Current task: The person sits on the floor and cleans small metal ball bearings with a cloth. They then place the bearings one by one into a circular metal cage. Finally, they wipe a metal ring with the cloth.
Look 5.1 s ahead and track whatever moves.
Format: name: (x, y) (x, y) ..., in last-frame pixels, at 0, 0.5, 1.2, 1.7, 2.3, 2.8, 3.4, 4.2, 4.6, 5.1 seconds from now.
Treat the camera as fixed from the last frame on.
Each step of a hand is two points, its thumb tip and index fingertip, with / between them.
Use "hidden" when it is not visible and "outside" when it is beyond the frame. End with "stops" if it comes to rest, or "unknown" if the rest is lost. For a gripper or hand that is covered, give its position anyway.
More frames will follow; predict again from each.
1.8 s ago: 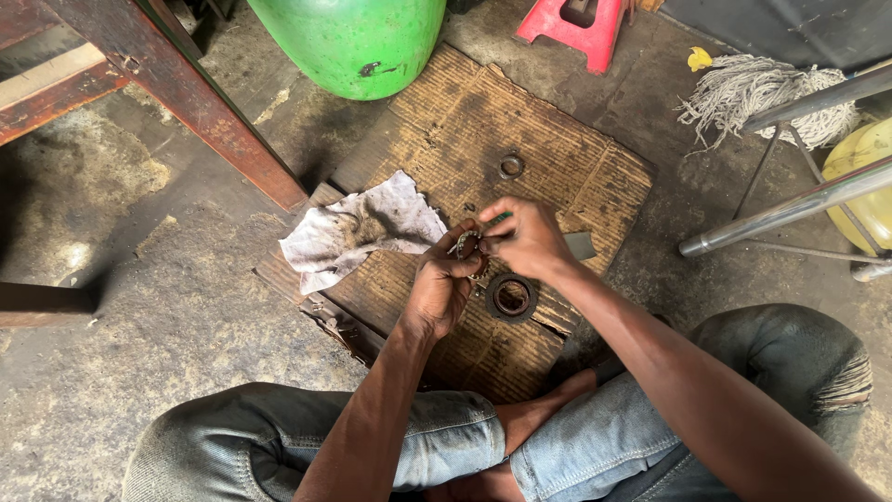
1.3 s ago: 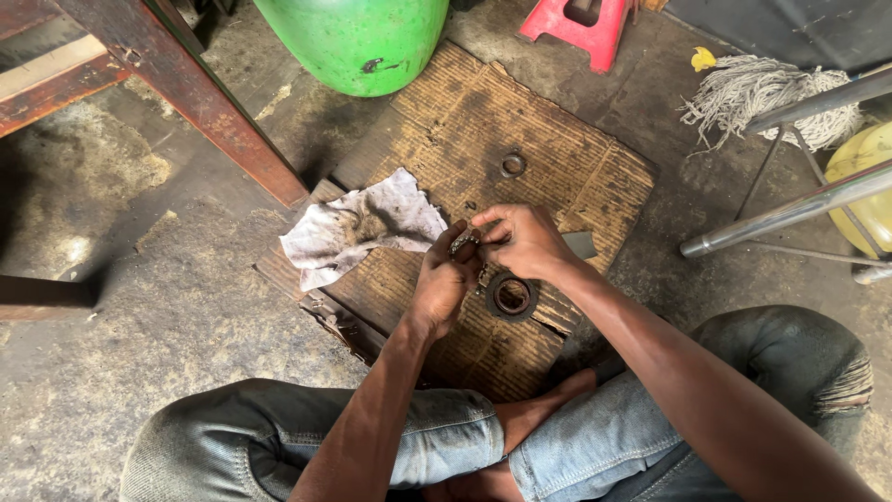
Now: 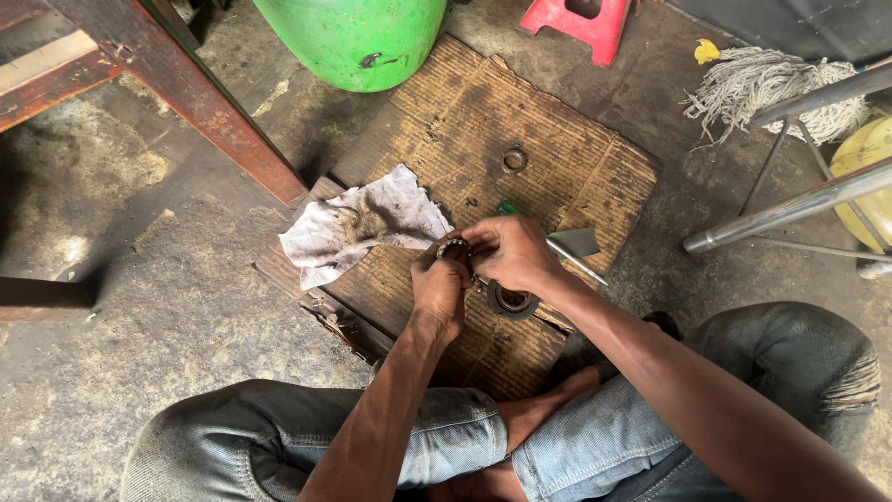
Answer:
circular metal bearing cage: (453, 252) (458, 260) (454, 259) (462, 259) (467, 261) (415, 248) (416, 241) (405, 229) (410, 242) (439, 256)
small steel bearing balls: (479, 284) (479, 284) (479, 284) (479, 284) (479, 284) (468, 269) (457, 277) (479, 254) (493, 239) (517, 255)
left hand: (464, 275)/(463, 234) (464, 284)/(472, 247) (464, 280)/(459, 236) (469, 283)/(467, 237) (476, 284)/(479, 238) (402, 236)/(405, 223) (396, 232)/(397, 218) (355, 215)/(393, 203) (370, 213)/(402, 211) (424, 235)/(438, 226)
right hand: (476, 270)/(466, 237) (486, 274)/(473, 246) (488, 252)/(470, 211) (477, 262)/(461, 208) (490, 257)/(465, 227) (481, 286)/(471, 257) (488, 281)/(457, 277) (456, 284)/(440, 253) (495, 228)/(493, 227) (494, 240)/(481, 238)

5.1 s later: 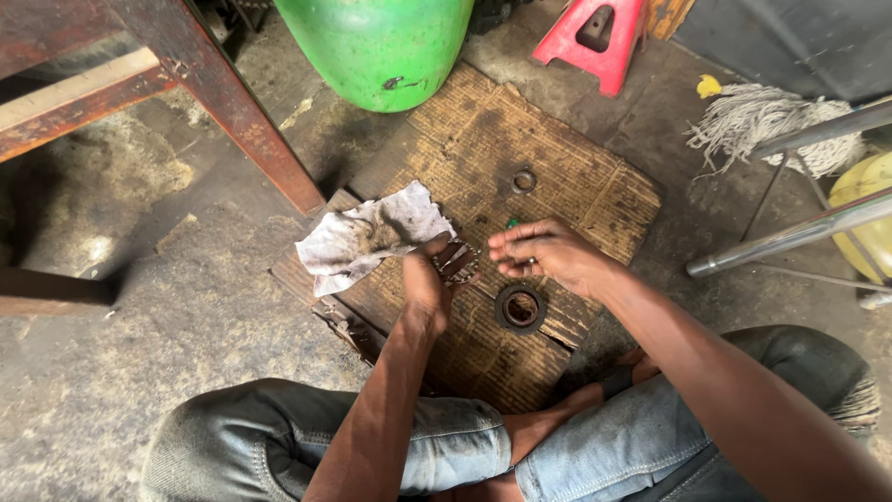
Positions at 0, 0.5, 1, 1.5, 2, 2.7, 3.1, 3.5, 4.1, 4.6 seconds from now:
circular metal bearing cage: (454, 262) (478, 269) (476, 264) (477, 264) (471, 266) (481, 263) (455, 261) (463, 263) (479, 267) (479, 269)
small steel bearing balls: (530, 262) (503, 248) (499, 245) (490, 246) (516, 250) (511, 240) (520, 247) hidden hidden hidden
left hand: (441, 241)/(453, 234) (470, 249)/(477, 239) (462, 250)/(477, 240) (470, 250)/(481, 239) (451, 251)/(462, 238) (463, 248)/(472, 234) (436, 244)/(453, 237) (443, 248)/(465, 242) (462, 247)/(487, 243) (462, 250)/(483, 243)
right hand: (508, 248)/(495, 245) (489, 263)/(485, 252) (501, 263)/(500, 250) (494, 261)/(503, 248) (502, 238)/(498, 239) (487, 254)/(482, 242) (516, 244)/(499, 237) (505, 247)/(493, 235) (488, 252)/(484, 236) (495, 255)/(494, 242)

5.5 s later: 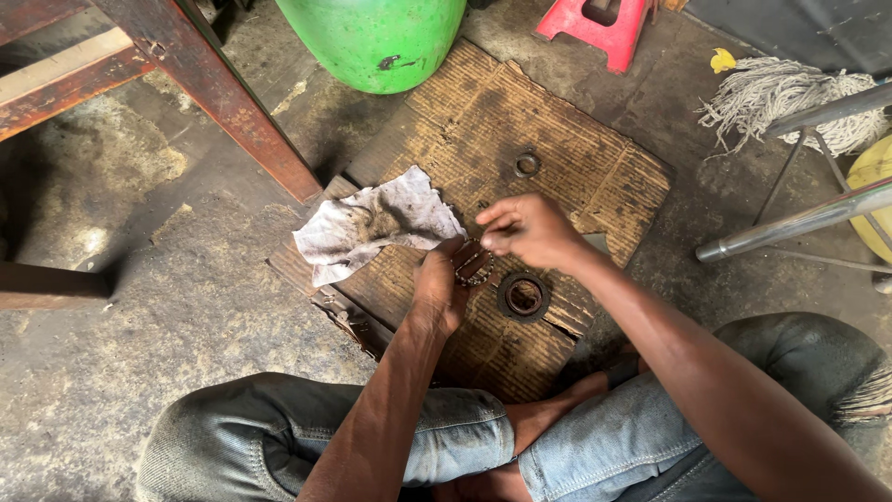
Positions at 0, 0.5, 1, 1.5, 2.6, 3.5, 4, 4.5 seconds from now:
circular metal bearing cage: (472, 265) (484, 273) (490, 278) (486, 274) (478, 264) (491, 273) (490, 266) (421, 242)
left hand: (454, 241)/(467, 238) (470, 245)/(489, 247) (483, 248)/(491, 244) (473, 249)/(492, 247) (461, 243)/(471, 235) (476, 243)/(485, 242) (474, 244)/(483, 243) (409, 224)/(426, 214)
right hand: (491, 242)/(482, 224) (490, 254)/(472, 229) (492, 272)/(495, 252) (486, 270)/(488, 246) (499, 239)/(491, 227) (492, 263)/(482, 235) (499, 250)/(478, 235) (485, 230)/(484, 223)

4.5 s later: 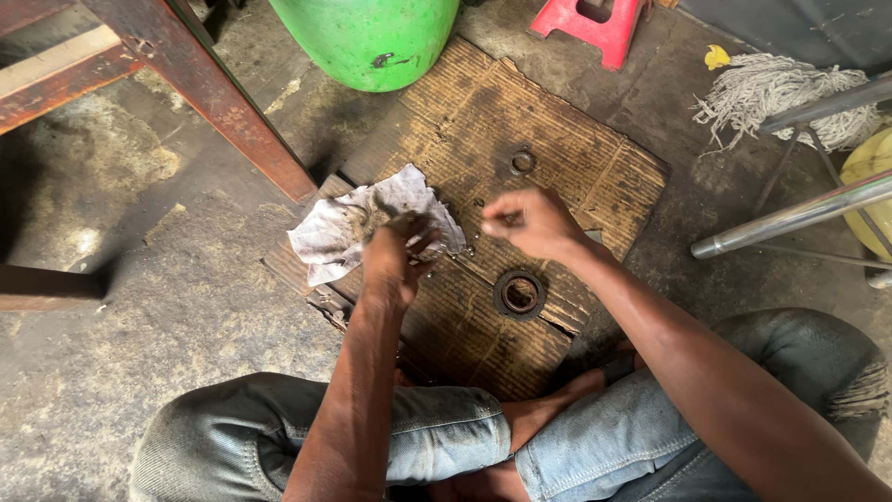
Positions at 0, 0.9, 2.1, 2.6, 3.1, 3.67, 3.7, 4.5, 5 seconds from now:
circular metal bearing cage: (421, 240) (420, 250) (450, 262) (485, 259) (482, 278) (448, 267) (447, 267) (462, 264) (475, 271)
left hand: (409, 222)/(426, 212) (396, 221)/(410, 220) (442, 230)/(454, 233) (497, 254)/(502, 232) (492, 243)/(498, 237) (422, 226)/(435, 233) (419, 229)/(430, 234) (445, 238)/(465, 235) (459, 240)/(463, 244)
right hand: (485, 228)/(484, 221) (483, 247)/(485, 248) (520, 217)/(494, 202) (507, 205)/(500, 194) (499, 225)/(482, 203) (499, 218)/(491, 212) (497, 215)/(491, 215) (478, 247)/(472, 236) (481, 255)/(480, 246)

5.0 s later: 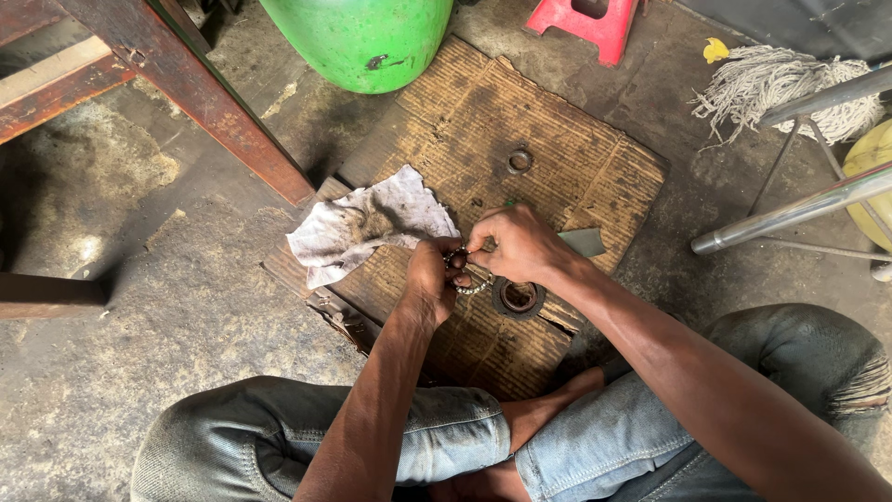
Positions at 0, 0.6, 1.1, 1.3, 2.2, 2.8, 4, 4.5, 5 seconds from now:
left hand: (452, 241)/(456, 245) (458, 243)/(463, 248) (447, 236)/(454, 243) (454, 238)/(464, 246) (463, 244)/(479, 251) (458, 247)/(478, 249) (462, 246)/(479, 251) (460, 251)/(474, 261) (454, 243)/(470, 252)
right hand: (475, 256)/(474, 247) (478, 254)/(465, 235) (495, 221)/(478, 203) (473, 235)/(480, 232) (476, 260)/(474, 239) (494, 257)/(478, 229) (487, 253)/(471, 235) (475, 261)/(465, 244) (478, 258)/(474, 245)

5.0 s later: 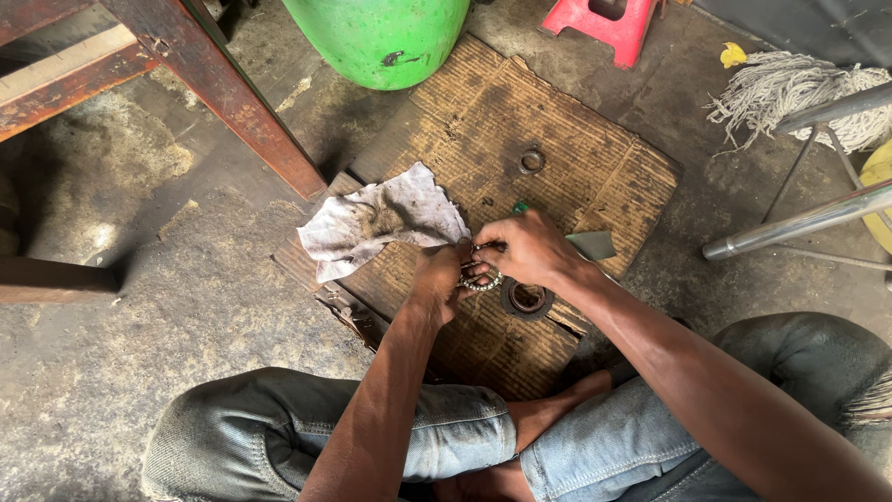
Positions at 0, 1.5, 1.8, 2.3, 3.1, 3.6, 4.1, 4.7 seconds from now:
circular metal bearing cage: (481, 271) (415, 237) (420, 238) (423, 238) (491, 271) stops
left hand: (467, 240)/(482, 250) (394, 216)/(405, 215) (397, 216)/(409, 216) (400, 220)/(414, 216) (479, 241)/(497, 248) (481, 249)/(497, 258) (474, 243)/(489, 249) (474, 245)/(488, 250)
right hand: (490, 256)/(486, 243) (486, 272)/(467, 255) (482, 268)/(464, 251) (460, 289)/(449, 276) (494, 261)/(486, 212) (500, 258)/(478, 212) (500, 257)/(479, 192) (503, 252)/(478, 233)

